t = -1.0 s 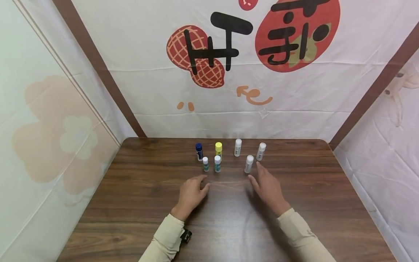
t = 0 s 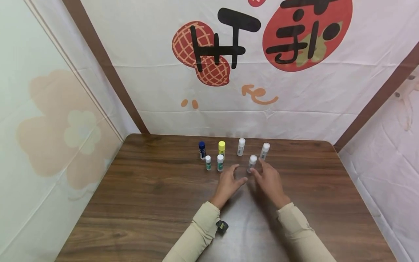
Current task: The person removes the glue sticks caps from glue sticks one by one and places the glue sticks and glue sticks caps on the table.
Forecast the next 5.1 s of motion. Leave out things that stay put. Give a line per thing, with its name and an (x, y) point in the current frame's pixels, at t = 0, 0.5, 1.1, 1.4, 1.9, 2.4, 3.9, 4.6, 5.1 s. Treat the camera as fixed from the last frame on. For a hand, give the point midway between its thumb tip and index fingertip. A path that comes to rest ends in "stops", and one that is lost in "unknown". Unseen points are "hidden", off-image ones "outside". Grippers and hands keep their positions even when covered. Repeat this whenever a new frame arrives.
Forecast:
white glue stick: (252, 164) (252, 164) (252, 162) (252, 161) (250, 162) (244, 162) (237, 163) stops
clear glue stick cap: (253, 158) (253, 158) (253, 158) (254, 158) (252, 159) (247, 158) (251, 166) (251, 168) (250, 170)
left hand: (234, 171) (238, 166) (240, 162) (243, 163) (241, 164) (236, 164) (231, 164) stops
right hand: (246, 163) (246, 160) (244, 157) (244, 157) (241, 158) (237, 157) (241, 166) (241, 168) (244, 165)

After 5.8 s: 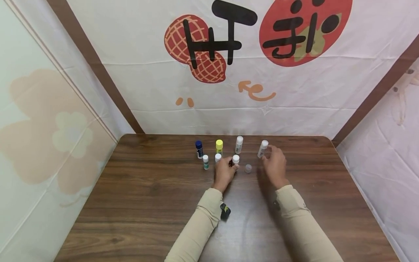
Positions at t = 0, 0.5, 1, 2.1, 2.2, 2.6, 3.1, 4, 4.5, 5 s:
white glue stick: (263, 149) (262, 149) (260, 150) (259, 153) (259, 154) (254, 161) (252, 165) (243, 175) stops
clear glue stick cap: (264, 143) (264, 144) hidden (264, 147) (264, 148) (261, 154) (258, 159) (248, 169) stops
left hand: (229, 163) (229, 164) (229, 163) (229, 164) (229, 164) (227, 162) (225, 166) (234, 174) (236, 177) (234, 178)
right hand: (257, 151) (257, 144) (252, 144) (253, 146) (253, 147) (250, 153) (246, 159) (237, 170) stops

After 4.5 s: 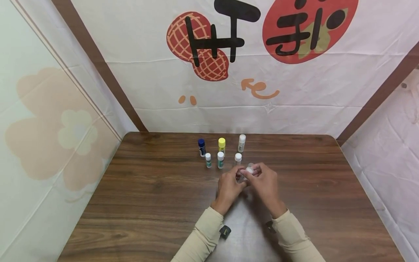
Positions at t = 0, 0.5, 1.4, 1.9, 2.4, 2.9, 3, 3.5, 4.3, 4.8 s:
white glue stick: (245, 174) (245, 174) (238, 173) stops
clear glue stick cap: (249, 170) (248, 170) (256, 171) (254, 175) (253, 176) (253, 178) stops
right hand: (238, 171) (237, 170) (245, 170) (244, 176) (244, 178) (245, 179) (245, 179) (245, 179) (244, 178) (244, 160)

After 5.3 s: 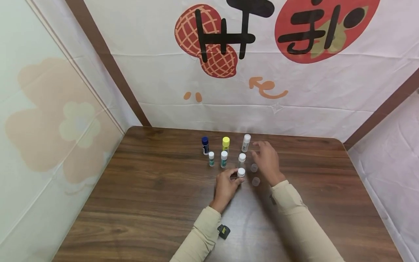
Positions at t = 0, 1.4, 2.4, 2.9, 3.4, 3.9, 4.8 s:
white glue stick: (246, 143) (246, 144) (256, 148) (261, 154) (261, 165) (258, 173) (252, 181)
clear glue stick cap: (247, 137) (247, 138) (263, 143) (269, 149) (271, 161) (267, 170) (261, 177)
left hand: (234, 174) (233, 174) (233, 174) (233, 174) (234, 174) (234, 174) (233, 183)
right hand: (244, 148) (238, 138) (252, 141) (258, 148) (260, 160) (256, 169) (249, 177)

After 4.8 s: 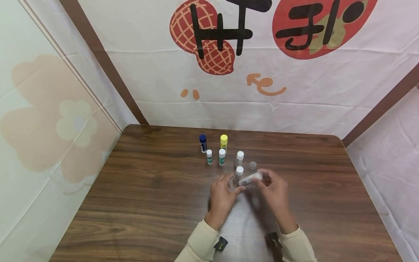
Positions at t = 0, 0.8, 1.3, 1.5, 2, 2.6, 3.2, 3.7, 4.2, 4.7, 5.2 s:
white glue stick: (249, 180) (244, 189) (242, 189) (241, 188) stops
clear glue stick cap: (259, 175) (251, 185) (249, 184) (252, 184) (259, 186) (257, 189) (255, 191) stops
right hand: (247, 175) (241, 183) (240, 183) (242, 181) (250, 184) (247, 190) stops

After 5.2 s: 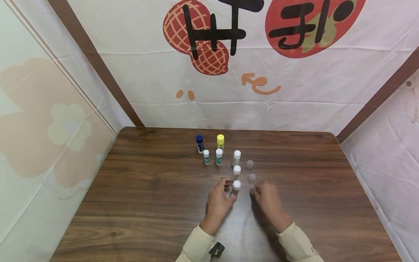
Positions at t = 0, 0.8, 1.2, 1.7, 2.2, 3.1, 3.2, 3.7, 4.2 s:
green glue stick with white cap: (206, 157) (206, 157) (206, 157) (206, 156) (206, 157) (207, 161) (207, 162) (210, 170) (218, 176)
left hand: (224, 187) (200, 166) (197, 158) (198, 154) (199, 155) (201, 161) (201, 162) (206, 167) (215, 174)
right hand: (244, 191) (244, 192) (244, 192) (244, 191) (245, 192) (244, 192) (244, 191) (244, 188) (243, 180)

